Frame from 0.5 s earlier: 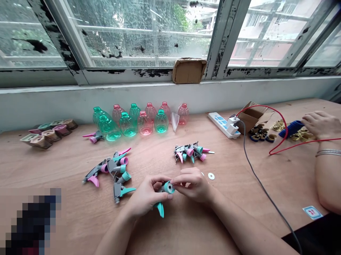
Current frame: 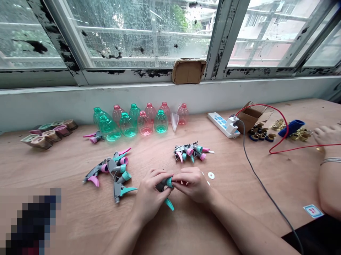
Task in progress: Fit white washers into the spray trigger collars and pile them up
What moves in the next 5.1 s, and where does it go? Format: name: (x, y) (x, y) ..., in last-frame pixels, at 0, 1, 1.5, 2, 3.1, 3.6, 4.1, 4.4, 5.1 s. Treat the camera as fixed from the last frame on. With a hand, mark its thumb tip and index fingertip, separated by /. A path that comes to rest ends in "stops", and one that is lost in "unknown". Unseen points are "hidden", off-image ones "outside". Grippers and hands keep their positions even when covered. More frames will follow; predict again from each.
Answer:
grey and teal spray trigger: (165, 187) (165, 182) (171, 184) (221, 144) (210, 147) stops
grey and teal spray trigger: (117, 168) (117, 168) (117, 168) (117, 168) (117, 168) (130, 164) (121, 163) (144, 161) (171, 178)
white washer: hidden hidden hidden (203, 182) (203, 182) (187, 184) (188, 185) (188, 185) (188, 189)
left hand: (169, 185)/(176, 175) (167, 181)/(171, 168) (172, 185)/(171, 170) (165, 177)/(165, 175) (151, 170)/(150, 166) (135, 169)/(135, 156) (126, 160)/(124, 159) (151, 165)/(149, 157) (174, 183)/(176, 175)
right hand: (172, 182)/(169, 184) (172, 188)/(169, 175) (172, 184)/(171, 175) (222, 138)/(218, 142) (205, 177)/(203, 175) (190, 188)/(189, 184) (188, 189)/(189, 186) (190, 187)/(189, 184) (191, 191)/(189, 187)

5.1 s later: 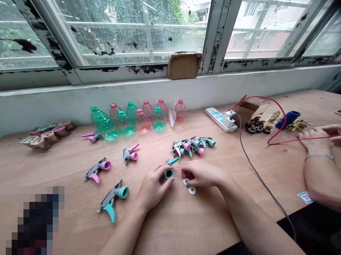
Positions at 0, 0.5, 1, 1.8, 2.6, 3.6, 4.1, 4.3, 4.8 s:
grey and teal spray trigger: (168, 172) (167, 173) (167, 174) (164, 172) (164, 173) (164, 174) (165, 173) (166, 173) (208, 136)
white washer: (186, 182) (179, 175) (176, 173) (166, 173) hidden hidden (168, 174) (168, 175) hidden
left hand: (172, 177)/(174, 170) (172, 178)/(173, 170) (172, 179)/(173, 171) (172, 178)/(172, 170) (166, 179)/(172, 171) (167, 179)/(172, 172) (166, 179)/(167, 166) (167, 181)/(169, 165) (141, 164)/(137, 164)
right hand: (189, 184)/(186, 181) (183, 181)/(177, 180) (174, 174)/(174, 176) (168, 172)/(167, 172) (171, 173)/(168, 175) (171, 174)/(169, 176) (168, 178)/(165, 170) (170, 180)/(165, 172) (207, 136)/(209, 131)

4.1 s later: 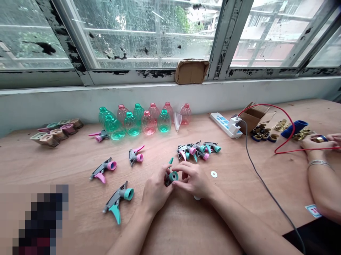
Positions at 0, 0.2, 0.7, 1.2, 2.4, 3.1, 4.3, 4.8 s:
grey and teal spray trigger: (172, 176) (173, 176) (214, 141) stops
grey and teal spray trigger: (118, 200) (118, 200) (118, 200) (118, 200) (118, 200) (118, 200) (144, 175) (145, 182)
left hand: (172, 182)/(173, 168) (172, 184)/(175, 168) (147, 166)/(142, 165) (157, 166)/(155, 169) (153, 168)/(151, 170) (155, 169)/(152, 171) (143, 172)/(141, 172) (143, 176)/(136, 175)
right hand: (174, 181)/(171, 172) (176, 183)/(171, 174) (214, 140)/(215, 136) (215, 141)/(216, 143) (207, 161)/(210, 164) (208, 161)/(213, 165) (216, 174)/(211, 171) (217, 178)/(215, 175)

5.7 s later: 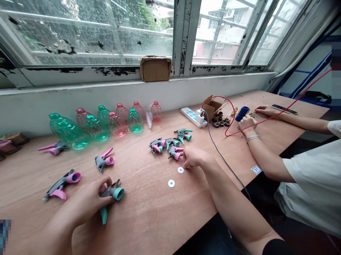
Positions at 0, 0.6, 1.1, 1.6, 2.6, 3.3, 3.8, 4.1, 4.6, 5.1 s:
grey and teal spray trigger: (110, 195) (118, 189) (136, 178) (137, 173) (142, 178) (138, 175) (139, 177) (139, 178) (173, 146) (169, 148)
grey and pink spray trigger: (104, 161) (104, 161) (104, 161) (104, 161) (104, 161) (104, 161) (104, 161) (104, 161) (111, 163) (116, 164)
white washer: (185, 165) (185, 165) (168, 166) (146, 168) (145, 174) hidden hidden hidden hidden hidden
left hand: (113, 195)/(110, 192) (120, 189)/(119, 186) (139, 178)/(138, 172) (140, 172)/(138, 163) (145, 177)/(145, 167) (138, 178)/(138, 165) (139, 178)/(139, 166) (142, 179)/(140, 164) (114, 172)/(114, 157) (121, 170)/(123, 159)
right hand: (187, 168)/(188, 167) (187, 169)/(184, 165) (177, 170)/(176, 167) (149, 171)/(144, 174) (145, 177)/(144, 176) (148, 172)/(145, 173) (147, 178)/(141, 169) (146, 180)/(142, 172) (173, 143)/(174, 140) (181, 169)/(178, 168)

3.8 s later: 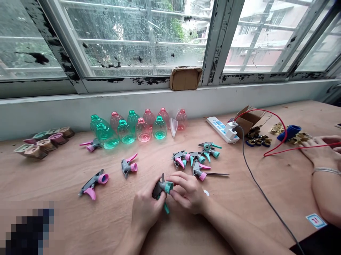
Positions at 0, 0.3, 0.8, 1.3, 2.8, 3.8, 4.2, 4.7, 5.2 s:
grey and teal spray trigger: (162, 189) (164, 193) (201, 161) (197, 164) stops
grey and pink spray trigger: (129, 166) (129, 166) (136, 167) (142, 170) (164, 179) (169, 186) stops
white washer: (206, 193) (206, 193) (206, 193) (207, 193) (185, 201) (172, 189) hidden hidden hidden
left hand: (161, 190)/(162, 175) (164, 191)/(164, 174) (138, 176)/(139, 162) (145, 177)/(147, 165) (165, 187)/(170, 173) (170, 193)/(175, 183) (170, 194)/(177, 185) stops
right hand: (172, 193)/(166, 181) (170, 196)/(167, 186) (200, 156)/(199, 153) (208, 190)/(205, 187) (188, 202)/(192, 201) (175, 188)/(172, 189) (174, 190)/(172, 191) stops

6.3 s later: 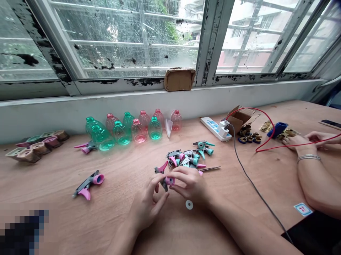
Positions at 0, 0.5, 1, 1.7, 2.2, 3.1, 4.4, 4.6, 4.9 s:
grey and pink spray trigger: (166, 178) (192, 156) (186, 151) stops
grey and pink spray trigger: (88, 185) (88, 185) (83, 186) (146, 186) (159, 193) (161, 196) (159, 193) stops
white washer: (189, 205) (189, 205) (187, 207) (177, 201) (168, 188) (167, 192) hidden hidden hidden
left hand: (163, 192)/(165, 176) (147, 178)/(147, 170) (117, 177)/(106, 171) (151, 185)/(155, 176) (161, 193)/(169, 184) (169, 194)/(174, 187) (162, 195)/(169, 190) (162, 194)/(169, 187) (161, 194)/(169, 186)
right hand: (171, 186)/(166, 176) (188, 158)/(189, 152) (195, 210)/(190, 209) (178, 207)/(176, 207) (172, 189)/(165, 190) (171, 192)/(169, 193) (168, 191)/(164, 191) stops

